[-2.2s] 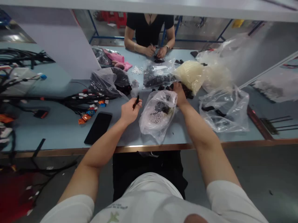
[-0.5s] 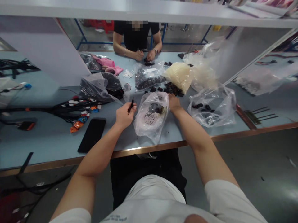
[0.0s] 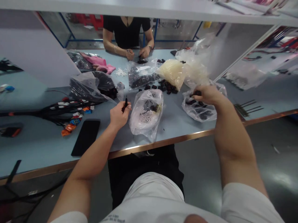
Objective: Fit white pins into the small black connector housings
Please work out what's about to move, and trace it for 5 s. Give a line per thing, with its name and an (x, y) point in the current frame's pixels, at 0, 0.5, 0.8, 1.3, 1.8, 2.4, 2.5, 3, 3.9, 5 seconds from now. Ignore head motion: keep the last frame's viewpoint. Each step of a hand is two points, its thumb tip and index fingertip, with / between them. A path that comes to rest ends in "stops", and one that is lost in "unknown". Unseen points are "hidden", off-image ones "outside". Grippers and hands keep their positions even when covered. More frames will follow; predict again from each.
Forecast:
handful of black connector housings: (168, 87) (168, 87) (161, 84) (160, 87) (161, 87) (168, 78) (179, 78) (203, 94) hidden hidden

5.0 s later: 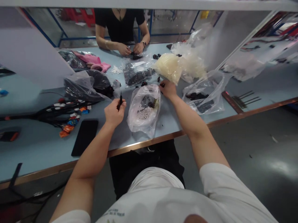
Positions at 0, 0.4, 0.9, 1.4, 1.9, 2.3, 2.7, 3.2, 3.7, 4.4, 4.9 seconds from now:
black pen-shaped insertion tool: (120, 102) (120, 101) (119, 101) (130, 112) (131, 112) (131, 112) (132, 112) (129, 110) (124, 107) (139, 118) (124, 104)
handful of black connector housings: (162, 85) (201, 81) hidden hidden hidden hidden hidden hidden hidden hidden hidden
handful of black connector housings: (143, 84) (143, 84) (143, 84) (140, 87) (143, 87) (147, 86) (148, 85) (150, 83) (196, 84) hidden hidden
small black connector housing: (158, 79) (158, 79) (158, 79) (158, 79) (158, 79) (158, 79) (158, 79) (158, 79) (158, 79) (158, 80) (196, 84)
left hand: (124, 102)/(123, 101) (125, 102)/(125, 101) (124, 102)/(124, 101) (134, 111)/(136, 109) (134, 112)/(136, 109) (134, 112)/(136, 110) (134, 112)/(136, 109) (132, 109)/(133, 107) (129, 105)/(129, 104) (138, 119)/(142, 114) (126, 105)/(127, 102)
right hand: (158, 84)/(159, 85) (192, 87)/(194, 85) (183, 84)/(183, 84) (144, 92)/(138, 84) unknown

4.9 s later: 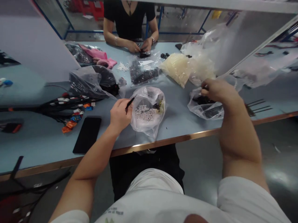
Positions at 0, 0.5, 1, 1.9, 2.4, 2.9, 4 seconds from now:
black pen-shaped insertion tool: (129, 103) (128, 104) (127, 104) (122, 101) (124, 102) (134, 110) (152, 111)
plastic bag of white pins: (148, 111) (148, 111) (148, 110) (142, 105) (142, 105) (156, 105) (151, 99)
left hand: (131, 104)/(133, 101) (131, 104)/(131, 101) (131, 103)/(132, 100) (126, 100)/(126, 97) (128, 101)/(128, 98) (137, 112)/(139, 107) (133, 103)/(133, 104)

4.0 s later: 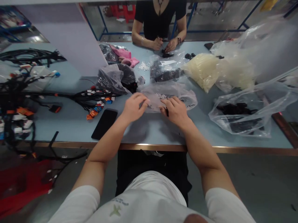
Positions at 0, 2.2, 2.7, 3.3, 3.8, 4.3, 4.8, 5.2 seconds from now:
black pen-shaped insertion tool: (166, 111) (169, 107) (170, 106) (166, 113) (164, 108) (166, 107) stops
small black connector housing: (146, 103) (151, 104) (155, 107) (153, 110) stops
left hand: (148, 100)/(148, 102) (155, 107)/(153, 103) (159, 109)/(154, 106) (158, 110)/(157, 108) (156, 112)/(158, 112) (157, 109)/(156, 108) stops
right hand: (160, 105)/(158, 103) (166, 108)/(163, 107) (161, 105)/(161, 106) (157, 109)/(155, 111) (155, 110)/(159, 109) stops

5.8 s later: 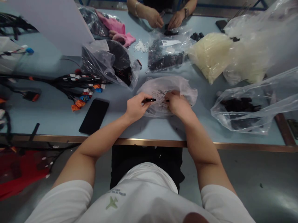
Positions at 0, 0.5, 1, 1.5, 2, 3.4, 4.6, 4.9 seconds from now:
black pen-shaped insertion tool: (168, 101) (168, 102) (169, 101) (171, 100) (171, 100) (169, 104) (172, 105) (170, 107)
right hand: (168, 101)/(163, 100) (166, 101)/(164, 101) (168, 102)/(165, 102) (170, 100)/(168, 100) (163, 100)/(159, 99) (161, 100)/(154, 93) (160, 102)/(161, 105) (158, 105)/(159, 108)

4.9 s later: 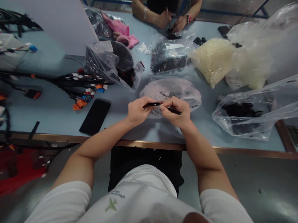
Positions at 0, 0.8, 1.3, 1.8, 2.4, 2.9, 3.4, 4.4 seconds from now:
black pen-shaped insertion tool: (172, 110) (173, 109) (172, 109) (174, 108) (168, 107) (201, 91) (230, 99) (167, 110)
plastic bag of white pins: (170, 97) (170, 97) (170, 97) (170, 97) (170, 97) (170, 97) (170, 105) (167, 103)
small black connector housing: (154, 104) (153, 103) (154, 105) (154, 104) (154, 104) (194, 89) (192, 83) (192, 83)
left hand: (157, 105)/(155, 102) (157, 105)/(155, 102) (158, 106)/(156, 103) (158, 105)/(155, 102) (157, 108)/(155, 99) (156, 114)/(159, 106) (152, 105)/(153, 103) (125, 81)/(128, 80)
right hand: (160, 107)/(162, 110) (160, 106)/(161, 109) (161, 106)/(162, 109) (161, 105)/(163, 108) (158, 106)/(156, 104) (197, 89)/(198, 89) (235, 86)/(218, 76) (158, 106)/(160, 110)

